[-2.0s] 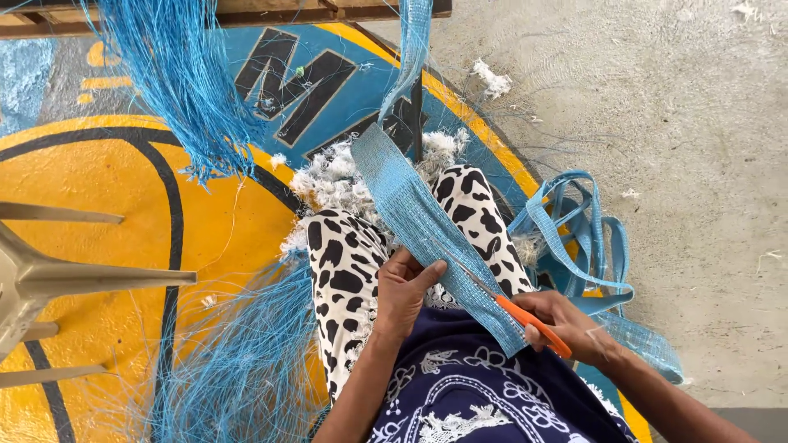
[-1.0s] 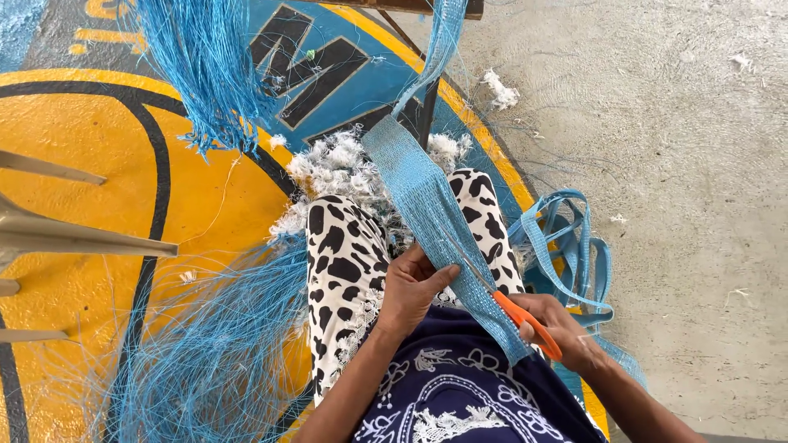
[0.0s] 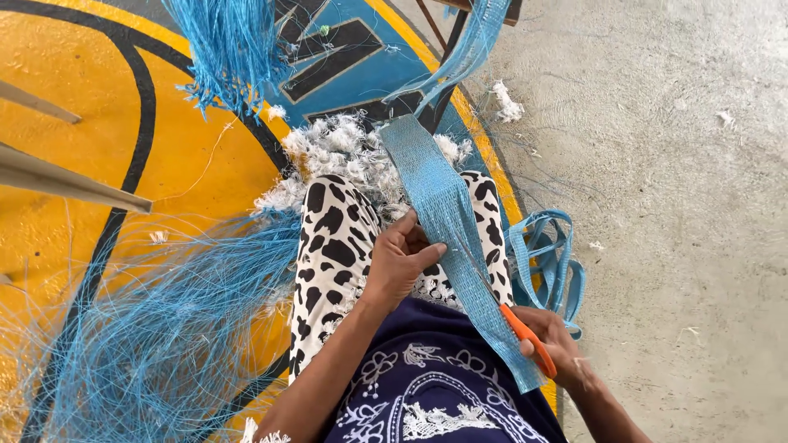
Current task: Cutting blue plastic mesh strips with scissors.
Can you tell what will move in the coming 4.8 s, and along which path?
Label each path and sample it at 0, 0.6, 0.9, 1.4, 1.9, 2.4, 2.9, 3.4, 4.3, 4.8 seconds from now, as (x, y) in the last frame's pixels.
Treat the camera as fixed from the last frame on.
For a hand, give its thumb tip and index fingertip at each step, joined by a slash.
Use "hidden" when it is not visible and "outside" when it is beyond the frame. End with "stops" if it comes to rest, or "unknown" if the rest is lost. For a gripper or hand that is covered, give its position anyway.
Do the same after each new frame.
left hand: (443, 247)/(441, 218) (447, 251)/(441, 220) (449, 252)/(443, 220) (436, 229)/(433, 217) (430, 234)/(426, 221) (433, 234)/(428, 223) (434, 233)/(427, 221) (430, 235)/(420, 229) (438, 240)/(429, 231) (438, 244)/(429, 235)
right hand: (523, 346)/(515, 340) (525, 341)/(499, 318) (528, 343)/(512, 333) (527, 348)/(509, 333) (526, 347)/(525, 349) (526, 345)/(527, 347) (527, 340)/(521, 341) (522, 339)/(515, 339) (521, 339)/(504, 336) (518, 339)/(495, 331)

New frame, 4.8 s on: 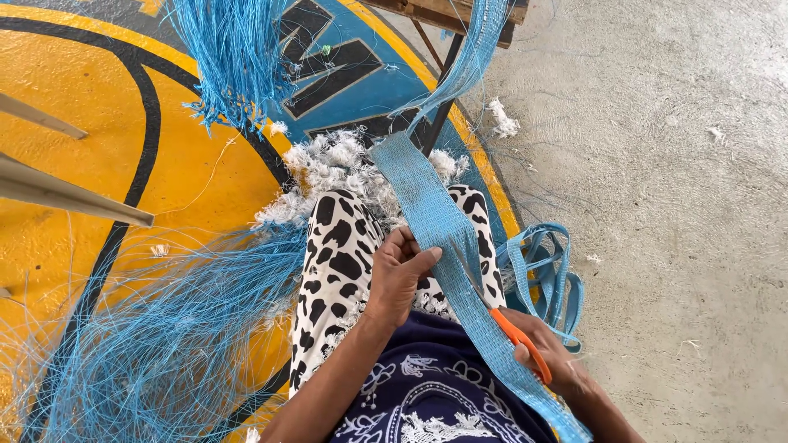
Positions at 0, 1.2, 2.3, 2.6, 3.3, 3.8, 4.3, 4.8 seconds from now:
orange-handled scissors: (505, 325) (542, 355) (546, 354) (547, 353) (543, 357) (513, 346) (499, 335) (502, 334)
left hand: (438, 251)/(429, 242) (424, 241)/(420, 231) (433, 246)/(426, 234) (434, 247)/(426, 234) (442, 255)/(435, 243) stops
right hand: (519, 345)/(495, 337) (574, 381)/(542, 381) (564, 378)/(543, 373) (567, 378)/(546, 375) (555, 371)/(554, 388) (527, 374)/(518, 375) (509, 358)/(484, 341) (516, 360)/(489, 346)

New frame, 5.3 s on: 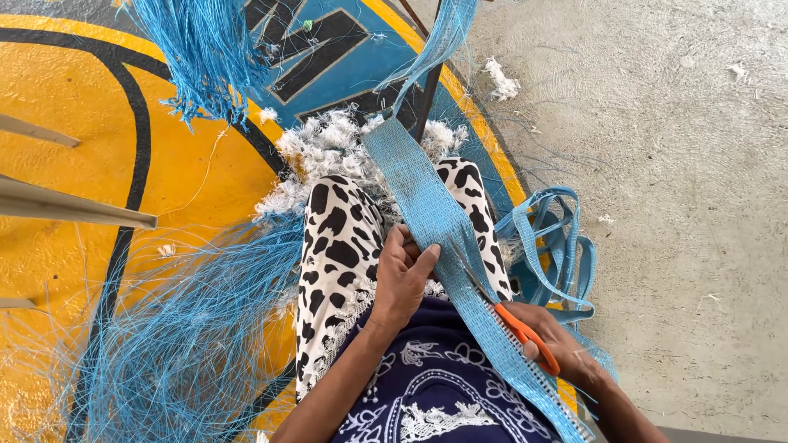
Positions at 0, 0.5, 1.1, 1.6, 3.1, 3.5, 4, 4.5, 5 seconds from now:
orange-handled scissors: (507, 317) (505, 314) (503, 314) (507, 311) (584, 336) (550, 334) (541, 328) (513, 325) (500, 315)
left hand: (435, 247)/(429, 236) (435, 245)/(429, 235) (436, 241)/(436, 233) (432, 240)/(427, 233) (413, 233)/(411, 226) (422, 231)/(418, 225) (433, 236)/(427, 235) (426, 234)/(423, 232) (439, 239)/(431, 240)
right hand: (527, 351)/(490, 320) (517, 345)/(491, 322) (511, 348)/(494, 321) (520, 337)/(512, 327) (630, 359)/(590, 352) (581, 361)/(566, 361) (563, 354)/(551, 357) (529, 354)/(509, 337) (516, 351)/(489, 325)

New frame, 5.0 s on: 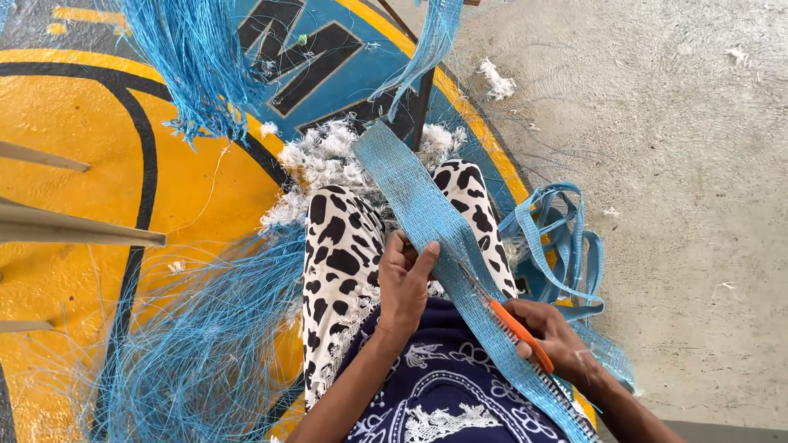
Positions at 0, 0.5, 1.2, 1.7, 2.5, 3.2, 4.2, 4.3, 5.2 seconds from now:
orange-handled scissors: (502, 315) (501, 310) (503, 322) (516, 303) (507, 293) (502, 295) (516, 296) stops
wide blue plastic mesh strip: (447, 244) (442, 242) (453, 248) (447, 227) (443, 215) (446, 222) (456, 226) (455, 227) (461, 234)
left hand: (435, 243)/(428, 244) (435, 247)/(427, 248) (442, 263)/(442, 253) (444, 242)/(440, 240) (439, 239)/(436, 230) (448, 251)/(445, 242) (447, 248)/(440, 233) (449, 251)/(442, 233) (453, 254)/(447, 236)
right hand: (518, 349)/(493, 326) (514, 337)/(499, 318) (516, 343)/(508, 339) (535, 334)/(528, 326) (533, 334)/(524, 318) (526, 334)/(520, 320) (536, 332)/(523, 316) stops

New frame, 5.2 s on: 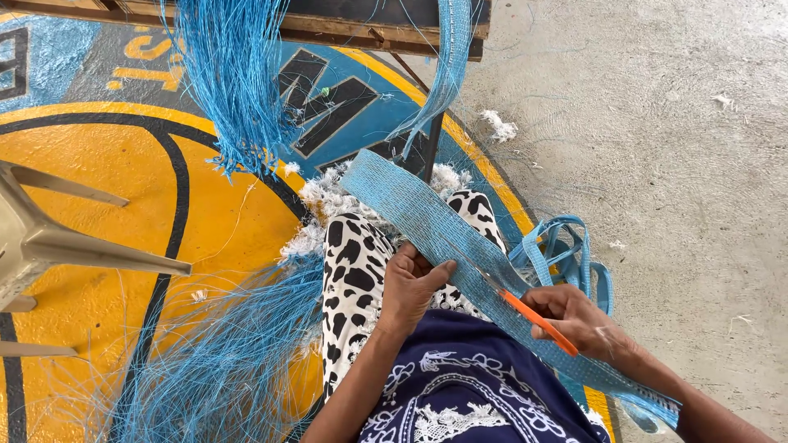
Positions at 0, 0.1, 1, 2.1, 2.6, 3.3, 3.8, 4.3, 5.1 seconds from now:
left hand: (451, 265)/(446, 249) (454, 269)/(448, 251) (453, 265)/(448, 253) (459, 273)/(457, 258) (441, 274)/(425, 287) (448, 263)/(444, 265) (450, 265)/(434, 273) (453, 269)/(447, 267) (466, 281)/(463, 280)
right hand: (532, 334)/(526, 324) (542, 335)/(543, 332) (548, 329)/(542, 322) (535, 337)/(547, 320) (519, 350)/(536, 333) (556, 345)/(540, 330) (535, 343)/(539, 328) (532, 338)/(538, 329) (533, 334)/(523, 318)

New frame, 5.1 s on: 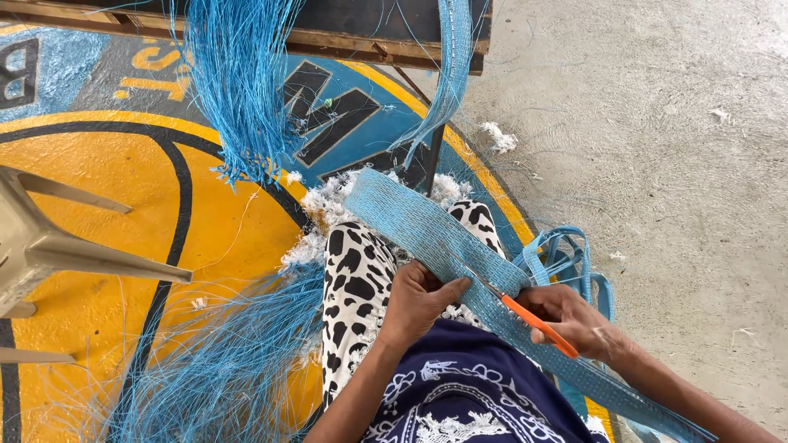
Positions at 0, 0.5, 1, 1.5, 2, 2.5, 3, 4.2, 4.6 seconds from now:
orange-handled scissors: (518, 310) (526, 312) (529, 315) (538, 318) (568, 331) (563, 322) (573, 326) (525, 321) (531, 323)
left hand: (465, 282)/(462, 281) (433, 254)/(426, 267) (440, 259)/(438, 269) (445, 264)/(439, 274) (420, 252)/(420, 257) (433, 251)/(436, 254) (436, 253)/(437, 259) (440, 261)/(437, 269) (440, 261)/(438, 268)
right hand: (531, 336)/(521, 321) (547, 342)/(533, 329) (545, 341)/(542, 337) (570, 342)/(550, 345) (612, 360)/(572, 349) (592, 347)/(577, 348) (588, 347)/(596, 357) (546, 349)/(540, 349) (555, 349)/(533, 345)

